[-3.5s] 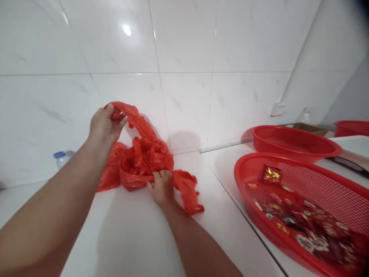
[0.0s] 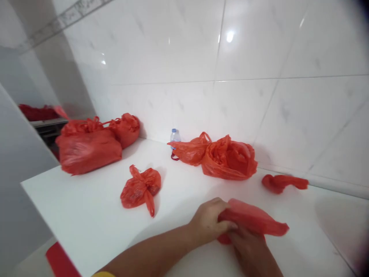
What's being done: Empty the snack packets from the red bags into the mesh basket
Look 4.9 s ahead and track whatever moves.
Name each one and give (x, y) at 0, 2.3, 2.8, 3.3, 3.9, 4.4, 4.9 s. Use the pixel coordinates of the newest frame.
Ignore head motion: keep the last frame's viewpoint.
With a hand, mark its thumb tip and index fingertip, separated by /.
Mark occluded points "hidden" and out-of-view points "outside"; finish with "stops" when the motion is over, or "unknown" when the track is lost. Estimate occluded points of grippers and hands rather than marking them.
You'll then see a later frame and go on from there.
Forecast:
red plastic bag: (251, 219) (229, 225) (233, 227) (232, 219) (236, 218) (233, 217) (233, 215)
right hand: (232, 235)/(220, 227) (253, 225)/(241, 214) (264, 213)/(254, 207) (242, 216)/(243, 200) outside unknown

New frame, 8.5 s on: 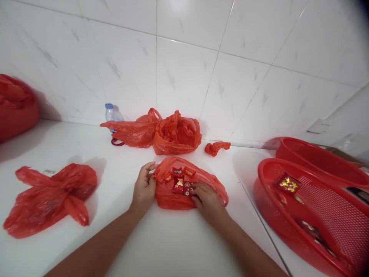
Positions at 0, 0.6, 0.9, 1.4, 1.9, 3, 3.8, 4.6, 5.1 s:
red plastic bag: (187, 185) (188, 185) (188, 185) (188, 184) (187, 186) (190, 182) (194, 192) (200, 183) (194, 178)
handful of snack packets: (181, 181) (181, 181) (181, 181) (181, 181) (183, 182) (185, 173) hidden hidden hidden
left hand: (157, 174)/(155, 163) (158, 173)/(156, 165) (157, 173)/(157, 171) (157, 172)/(157, 172) (155, 172)/(156, 174) (154, 153)/(156, 159) (146, 145)/(149, 129) (190, 221)/(190, 182) (177, 183)/(177, 173)
right hand: (195, 196)/(190, 196) (195, 197)/(190, 196) (196, 197)/(190, 196) (195, 197)/(190, 196) (204, 194)/(196, 188) (237, 180)/(238, 181) (249, 156)/(254, 160) (245, 183)/(252, 158) (217, 176)/(213, 169)

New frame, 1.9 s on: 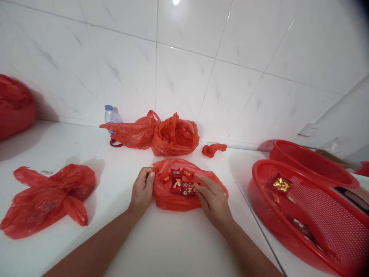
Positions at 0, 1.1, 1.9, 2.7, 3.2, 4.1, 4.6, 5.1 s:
red plastic bag: (186, 185) (188, 182) (193, 189) (198, 182) (192, 178) (189, 178) (188, 181) (187, 189)
handful of snack packets: (181, 182) (184, 173) hidden hidden hidden hidden hidden hidden
left hand: (154, 172)/(155, 174) (155, 153)/(156, 159) (148, 145)/(150, 130) (189, 217)/(189, 181) (176, 183)/(176, 173) (175, 163)/(176, 162) (176, 165)/(180, 165) (178, 170)/(174, 175)
right hand: (201, 194)/(194, 187) (232, 179)/(234, 181) (243, 156)/(247, 160) (240, 182)/(247, 158) (214, 176)/(211, 169) (202, 168)/(199, 167) (204, 169)/(204, 172) (196, 172)/(193, 173)

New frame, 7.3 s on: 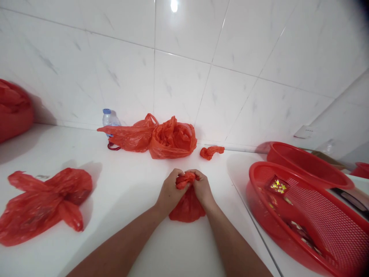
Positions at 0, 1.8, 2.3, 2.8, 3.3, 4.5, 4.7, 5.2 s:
red plastic bag: (187, 199) hidden hidden (72, 206) stops
red plastic bag: (210, 152) (210, 152) (214, 151) (218, 149) (195, 162) (198, 179) (203, 176) (199, 175)
right hand: (190, 180)/(186, 175) (185, 182)/(184, 182) (206, 162)/(211, 151) (207, 156)/(217, 149) (193, 178)/(200, 161) (213, 170)/(212, 171) unknown

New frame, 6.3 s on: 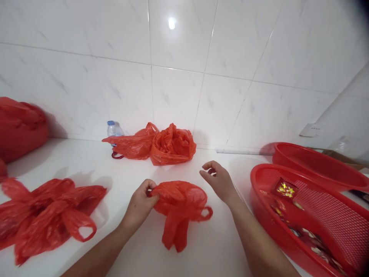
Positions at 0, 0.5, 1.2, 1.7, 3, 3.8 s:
red plastic bag: (180, 206) (164, 222) (187, 190) (166, 209) (170, 220) (177, 202)
left hand: (160, 192)/(156, 191) (161, 181)/(161, 182) (165, 235)/(161, 233) (126, 219)/(112, 193) unknown
right hand: (201, 173)/(203, 171) (169, 244)/(170, 247) (196, 180)/(193, 171) (190, 206)/(187, 203) (185, 220)/(177, 205) (182, 214)/(179, 184)

